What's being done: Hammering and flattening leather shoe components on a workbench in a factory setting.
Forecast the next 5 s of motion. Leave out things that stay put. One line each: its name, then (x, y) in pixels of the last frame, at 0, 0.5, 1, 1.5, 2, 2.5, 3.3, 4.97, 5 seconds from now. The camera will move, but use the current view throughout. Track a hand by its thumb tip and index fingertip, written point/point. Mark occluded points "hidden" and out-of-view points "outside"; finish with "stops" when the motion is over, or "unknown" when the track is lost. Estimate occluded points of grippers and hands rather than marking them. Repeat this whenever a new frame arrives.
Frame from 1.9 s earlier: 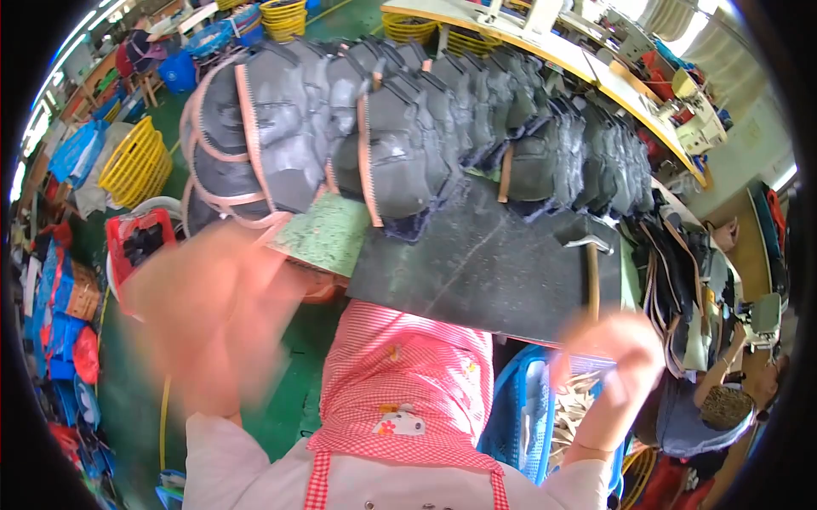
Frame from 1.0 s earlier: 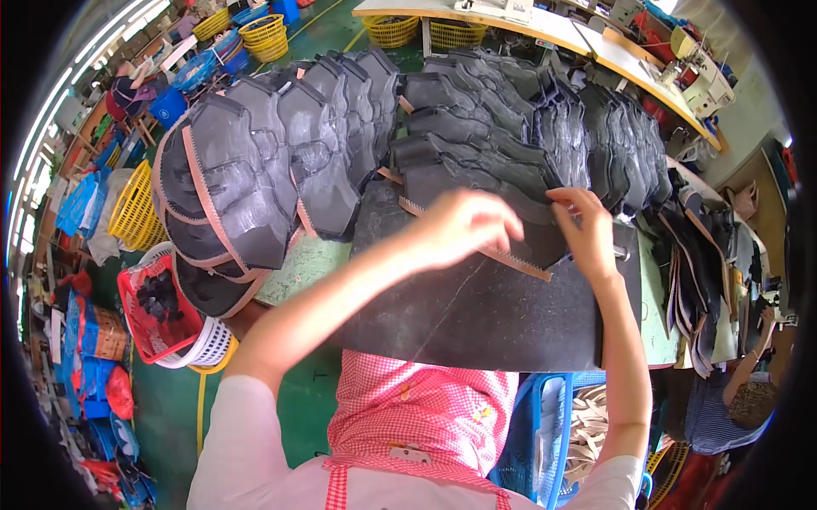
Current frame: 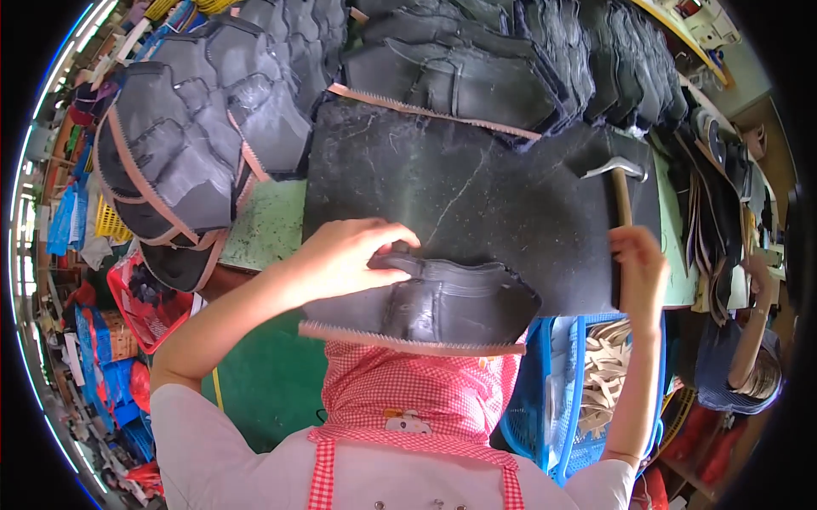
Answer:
wooden-handled metal hammer: (620, 198) (657, 230) (560, 296) (592, 251) (568, 251) (559, 248) (545, 270) (525, 258) (516, 259)
black leather shoe upper with tan trim: (421, 303) (436, 299) (459, 280) (463, 265) (456, 269) (456, 270) (454, 274) (440, 275) (441, 274)
left hand: (401, 277)/(414, 241) (496, 286)/(503, 268) (507, 271)/(514, 260) (501, 264)/(509, 263) (493, 271)/(507, 262) (488, 272)/(504, 258) (486, 281)/(505, 264) (458, 276)/(460, 268) (459, 279)/(461, 270)
right hand: (622, 242)/(614, 233) (653, 247)/(640, 250) (541, 330)/(554, 313) (580, 296)/(578, 285) (548, 307)/(556, 283) (547, 301)/(549, 285) (542, 300)/(544, 288) (519, 298)/(524, 283) (515, 301)/(521, 285)

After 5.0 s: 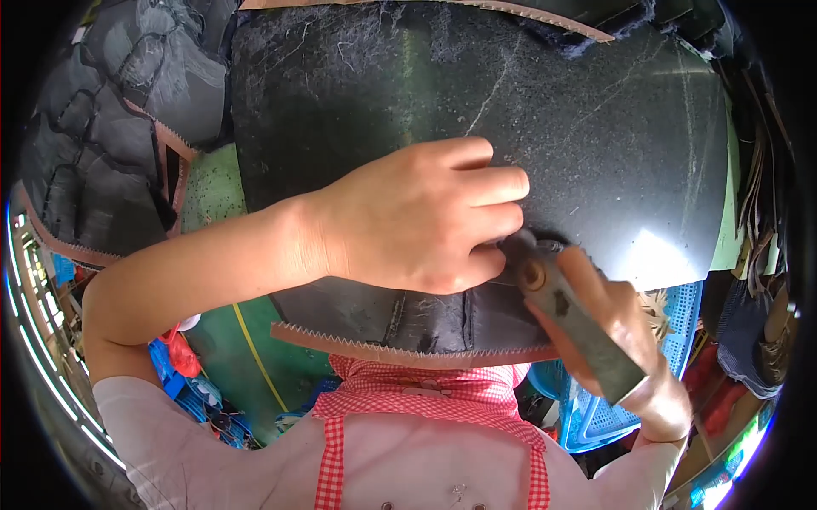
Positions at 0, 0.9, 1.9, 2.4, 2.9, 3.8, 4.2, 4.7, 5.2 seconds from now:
wooden-handled metal hammer: (566, 309) (569, 266) (531, 288) (545, 262) (522, 254) (469, 241) (558, 257) (513, 345) (632, 304)
black leather shoe upper with tan trim: (431, 306) (433, 298) (434, 307) (435, 299) (432, 300) (415, 303) (397, 345) (424, 331) (527, 348)
left hand: (464, 258)/(467, 248) (433, 253)/(455, 238) (424, 259)/(434, 251) (396, 249)/(409, 243) (386, 251)/(397, 239) (363, 239)/(356, 227) (380, 264)/(372, 213) (367, 348)/(390, 327) (454, 306)/(491, 283)
right hand: (546, 295)/(556, 273) (527, 280)/(530, 262) (506, 287)/(500, 269) (495, 271)/(486, 246) (486, 264)/(476, 247) (442, 262)/(441, 245) (514, 281)/(516, 241) (482, 352)/(484, 310) (575, 319)/(600, 276)

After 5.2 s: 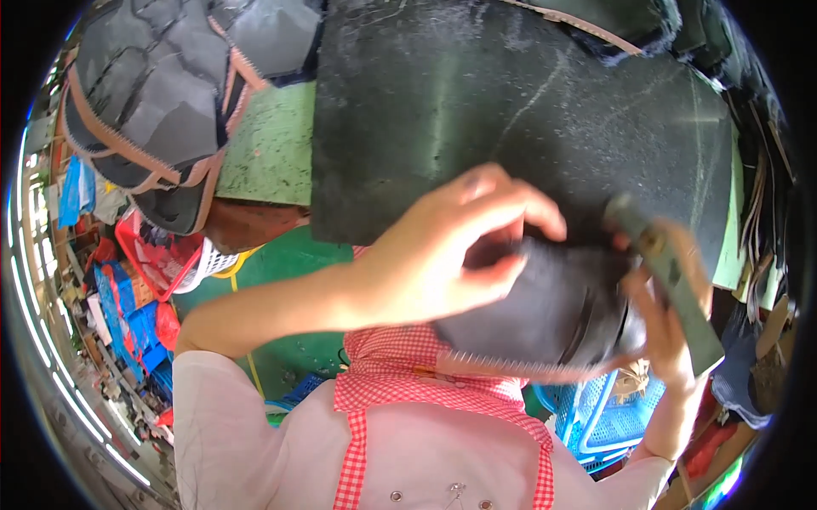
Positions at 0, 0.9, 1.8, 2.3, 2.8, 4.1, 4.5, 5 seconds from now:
wooden-handled metal hammer: (664, 270) (636, 241) (605, 246) (588, 243) (605, 228) outside (754, 135) (752, 150)
black leather shoe upper with tan trim: (574, 306) (582, 270) (555, 271) (548, 273) (547, 269) (307, 53) stops
black leather shoe upper with tan trim: (606, 15) (606, 15) (606, 15) (606, 15) (606, 15) (606, 15) (590, 72) (469, 289)
black leather shoe upper with tan trim: hidden hidden hidden hidden hidden outside outside (647, 75)
left hand: (509, 260)/(551, 233) (519, 228)/(533, 219) (480, 218)/(505, 202) (479, 222)/(496, 208) (482, 228)/(494, 202) (318, 77)/outside (637, 120)/(667, 77) (574, 295)/(583, 267)
right hand: (615, 284)/(637, 245) (604, 252)/(612, 221) (570, 251)/(571, 231) (566, 242)/(561, 226) (559, 243)/(562, 228) unknown

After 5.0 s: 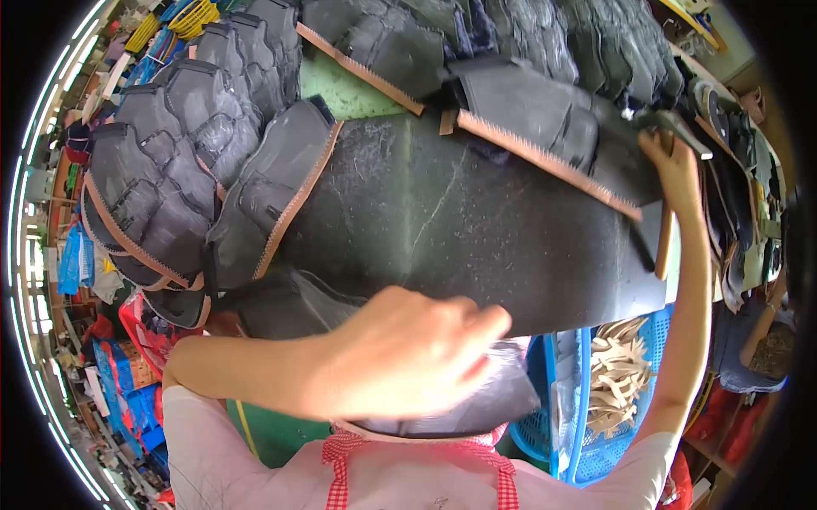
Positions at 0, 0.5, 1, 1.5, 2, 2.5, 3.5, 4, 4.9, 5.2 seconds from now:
wooden-handled metal hammer: (674, 153) (545, 351) (548, 318) (540, 329) (549, 293) (561, 301) (534, 301) (520, 303) (498, 318) (488, 302)
black leather shoe upper with tan trim: (396, 363) (421, 338) (409, 333) (414, 340) stops
left hand: (473, 356)/(477, 334) (478, 286)/(490, 269) (470, 291)/(480, 287) (467, 292)/(472, 282) (458, 305)/(465, 295) (459, 306)/(464, 296) (448, 312)/(451, 302) (424, 302)/(435, 293) (408, 312)/(415, 299) (400, 308)/(408, 294)
right hand: (643, 135)/(646, 133) (530, 351)/(539, 331) (527, 326)/(537, 310) (522, 321)/(526, 313) (518, 309)/(526, 293) (532, 301)/(538, 301) (504, 306)/(508, 292) (490, 321)/(497, 300) (471, 320)/(469, 305) (461, 309)/(463, 296)

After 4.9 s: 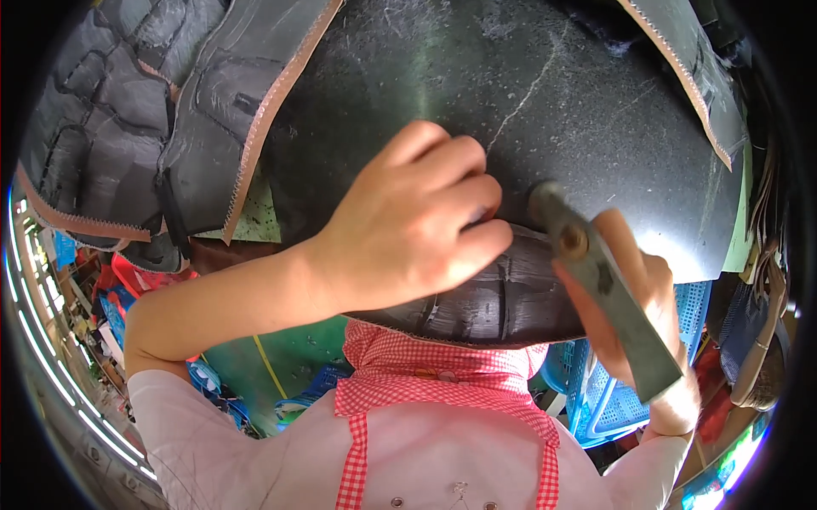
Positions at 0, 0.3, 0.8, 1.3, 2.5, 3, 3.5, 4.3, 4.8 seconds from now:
wooden-handled metal hammer: (600, 278) (601, 261) (577, 263) (531, 294) (560, 269) (523, 283) (487, 276) (686, 240) (611, 336)
black leather shoe upper with tan trim: (470, 291) (473, 289) (472, 292) (468, 295) (470, 290) (463, 298) (456, 300) (572, 302) (554, 306)
left hand: (472, 245)/(488, 232) (461, 240)/(478, 223) (452, 237)/(462, 218) (429, 225)/(450, 206) (427, 235)/(450, 222) (423, 239)/(432, 224) (397, 240)/(399, 226) (527, 347)/(575, 303) (506, 332)/(549, 312)
right hand: (561, 271)/(565, 253) (561, 262)/(566, 242) (544, 271)/(548, 256) (519, 273)/(519, 255) (522, 271)/(528, 242) (503, 266)/(503, 258) (488, 263)/(474, 230) (643, 247)/(642, 241) (580, 344)/(594, 306)

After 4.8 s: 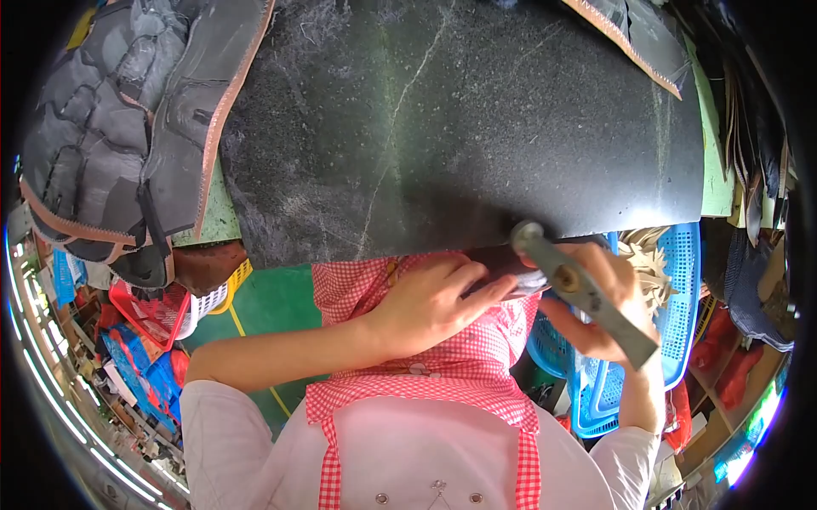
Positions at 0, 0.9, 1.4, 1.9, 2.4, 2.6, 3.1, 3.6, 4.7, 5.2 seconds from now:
wooden-handled metal hammer: (578, 289) (584, 190) (531, 170) (499, 169) (507, 183) (498, 172) (507, 163) (468, 199) (679, 61) (602, 248)
black leather shoe upper with tan trim: (511, 270) (490, 222) (477, 222) (470, 230) (467, 229) (465, 226) (472, 228) (470, 231) (177, 83) (177, 83)
black leather shoe upper with tan trim: (638, 32) (638, 32) (638, 32) (638, 32) (638, 32) (638, 32) (638, 32) (638, 32) (555, 62) (420, 222)
left hand: (469, 306)/(509, 279) (422, 202)/(433, 175) (408, 201)/(413, 186) (385, 207)/(391, 183) (385, 213)/(383, 190) (390, 217)/(392, 197) (390, 218)/(385, 200) (395, 227)/(374, 209) (310, 57)/outside (365, 217)/(382, 127)
right hand: (547, 304)/(550, 259) (538, 219)/(535, 200) (498, 192)/(487, 168) (465, 211)/(455, 169) (467, 204)/(456, 179) (461, 185)/(461, 169) (465, 202)/(442, 143) (451, 213)/(439, 192) (620, 105)/(638, 62) (561, 265)/(588, 235)

